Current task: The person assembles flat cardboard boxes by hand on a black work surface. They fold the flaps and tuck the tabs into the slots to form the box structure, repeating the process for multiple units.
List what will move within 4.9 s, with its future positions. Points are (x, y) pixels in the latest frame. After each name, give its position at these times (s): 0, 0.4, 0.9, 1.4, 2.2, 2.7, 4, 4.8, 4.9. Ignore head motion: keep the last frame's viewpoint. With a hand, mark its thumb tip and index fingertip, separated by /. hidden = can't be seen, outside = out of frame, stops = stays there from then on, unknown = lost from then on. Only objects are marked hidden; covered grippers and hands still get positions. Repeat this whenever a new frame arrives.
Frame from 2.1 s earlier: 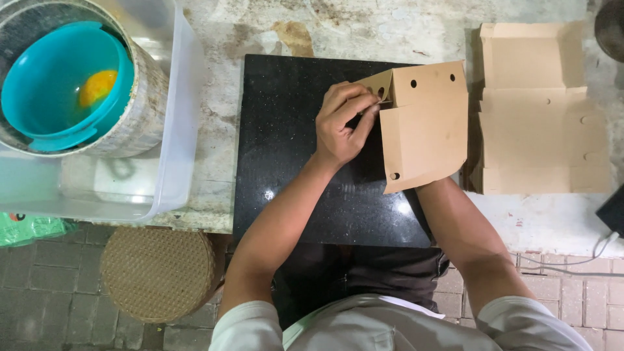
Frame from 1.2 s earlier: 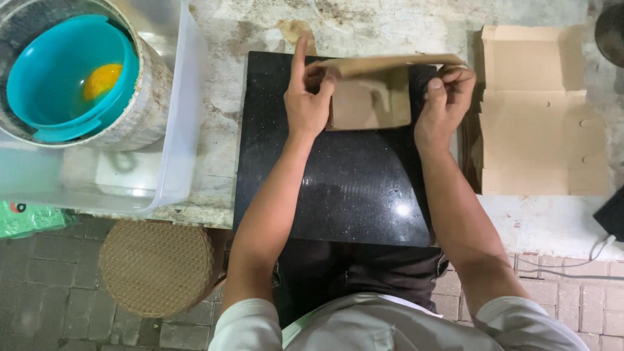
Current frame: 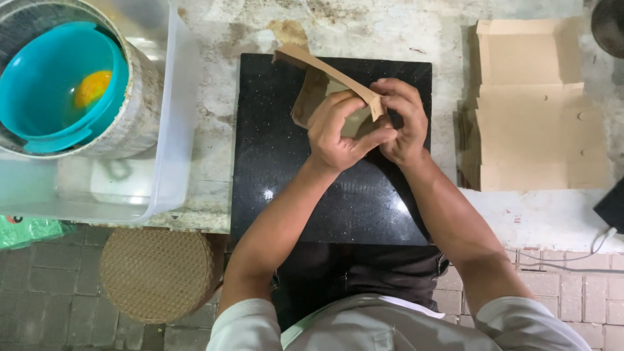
brown cardboard folding box: (330, 86) (331, 85) (329, 80) (330, 83) (331, 81) (388, 104) (399, 62) (402, 68) (403, 70)
left hand: (400, 134)/(367, 100) (371, 104)/(370, 104) (379, 106)/(375, 109) (380, 107)/(380, 109) (378, 107)/(379, 108) (342, 92)/(346, 75) (376, 107)/(374, 102) (371, 105)/(373, 105) (373, 107)/(374, 107)
right hand: (379, 119)/(384, 99) (385, 109)/(391, 101) (385, 111)/(386, 106) (384, 111)/(388, 108) (373, 119)/(388, 99) (447, 76)/(444, 61) (385, 102)/(384, 102) (376, 107)/(379, 101) (375, 107)/(378, 102)

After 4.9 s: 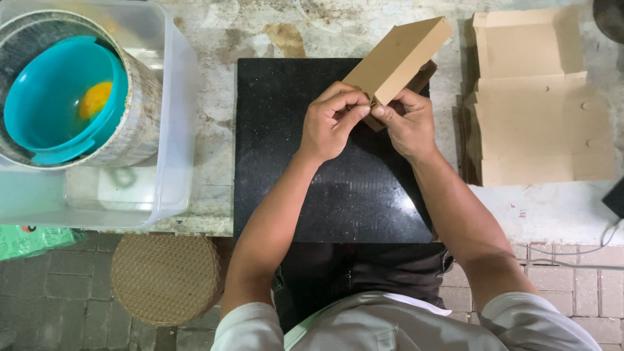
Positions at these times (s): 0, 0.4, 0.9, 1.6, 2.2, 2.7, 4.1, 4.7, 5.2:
brown cardboard folding box: (398, 66) (397, 65) (392, 66) (369, 59) (369, 57) (366, 59) (382, 65) (359, 57) (401, 37)
left hand: (368, 105)/(370, 106) (369, 105)/(371, 105) (368, 105)/(372, 104) (378, 114)/(382, 99) (384, 119)/(383, 95) (387, 116)/(390, 93) (329, 92)/(353, 80) (355, 101)/(353, 83) (392, 106)/(395, 107)
right hand: (372, 106)/(374, 99) (373, 106)/(376, 102) (370, 109)/(374, 104) (379, 105)/(381, 104) (385, 105)/(386, 107) (384, 99)/(383, 101) (400, 76)/(432, 37) (361, 103)/(365, 78) (421, 58)/(471, 21)

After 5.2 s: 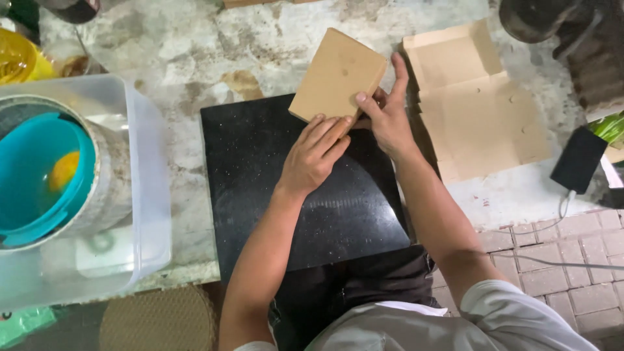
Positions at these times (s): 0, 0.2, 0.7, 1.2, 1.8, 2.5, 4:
brown cardboard folding box: (338, 80) outside hidden hidden hidden hidden hidden
brown cardboard folding box: (476, 103) (476, 103) (476, 103) (476, 103) (484, 119) (352, 76) (272, 120)
left hand: (344, 138)/(347, 139) (358, 151)/(356, 125) (347, 149)/(343, 138) (348, 149)/(346, 139) (343, 150)/(340, 145) (359, 159)/(351, 140) (324, 143)/(324, 132)
right hand: (359, 94)/(394, 57) outside outside (494, 125)/(524, 108) (555, 121)/(539, 117) (382, 90)/(387, 83) (329, 137)/(330, 137)

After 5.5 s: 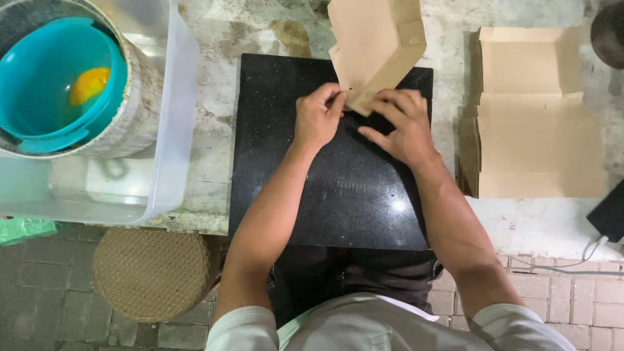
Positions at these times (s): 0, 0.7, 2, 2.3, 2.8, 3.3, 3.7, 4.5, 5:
brown cardboard folding box: (375, 47) (397, 53) (380, 65) (377, 62) (335, 67) (334, 83) (333, 87) (323, 80) (355, 79)
left hand: (344, 94)/(347, 94) (362, 104)/(363, 105) (323, 81)/(320, 89) (317, 97)/(317, 101) (390, 47)/(392, 42) (371, 97)/(374, 100) (379, 106)/(380, 99) (362, 97)/(370, 78) (307, 97)/(265, 68)
right hand: (361, 126)/(368, 105) (370, 111)/(378, 102) (425, 115)/(425, 111) (402, 95)/(442, 61) (380, 105)/(392, 68) (386, 93)/(387, 101) (385, 95)/(387, 100) (374, 126)/(370, 77) (383, 102)/(386, 69)

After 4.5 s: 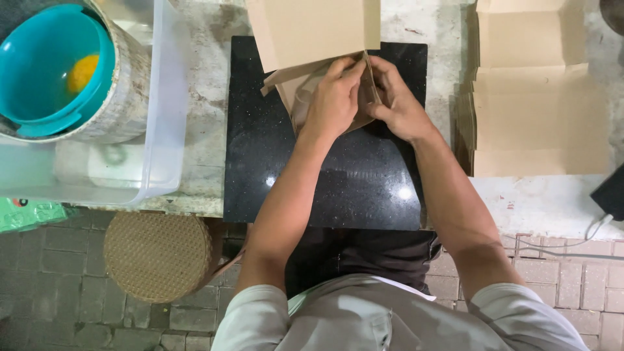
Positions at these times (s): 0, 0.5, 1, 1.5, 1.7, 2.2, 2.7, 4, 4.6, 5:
brown cardboard folding box: (316, 62) (350, 61) (386, 42) (402, 50) (410, 65) (414, 76) (418, 85) (372, 53) (345, 57) (349, 50)
left hand: (357, 79)/(365, 59) (295, 78)/(253, 50) (351, 48)/(353, 30) (380, 90)/(373, 74) (375, 88)/(373, 85) (380, 86)/(379, 81) (389, 89)/(383, 89) (342, 61)/(323, 46) (387, 82)/(376, 75) (383, 77)/(377, 73)
right hand: (369, 108)/(364, 57) (380, 84)/(382, 49) (377, 107)/(386, 64) (396, 77)/(392, 72) (411, 78)/(383, 62) (415, 79)/(405, 56) (422, 67)/(430, 43) (395, 72)/(407, 71) (386, 83)/(391, 89) (390, 94)/(398, 85)

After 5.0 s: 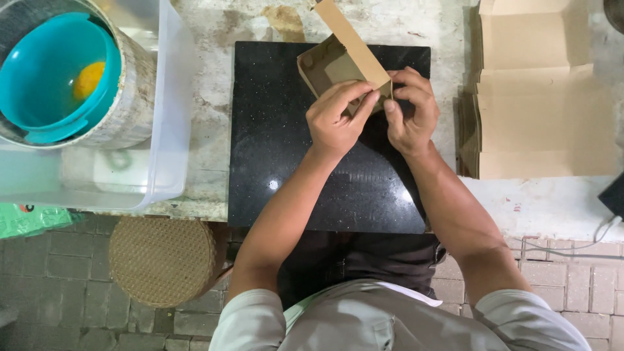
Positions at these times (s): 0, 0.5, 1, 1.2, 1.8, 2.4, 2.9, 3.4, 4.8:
brown cardboard folding box: (346, 60) (339, 66) (332, 75) (335, 73) (388, 99) (409, 53) (408, 56) (412, 56) (356, 43)
left hand: (380, 87)/(373, 83) (381, 97)/(368, 89) (385, 97)/(375, 93) (385, 98)/(379, 86) (349, 78)/(355, 66) (377, 98)/(388, 83) (377, 96)/(377, 93) (381, 98)/(383, 95) (317, 68)/(310, 52)
right hand: (388, 102)/(396, 94) (397, 100)/(396, 97) (393, 101)/(388, 95) (391, 101)/(405, 82) (447, 64)/(448, 57) (396, 91)/(403, 87) (391, 96)/(392, 92) (386, 99)/(393, 92) (394, 80)/(415, 49)

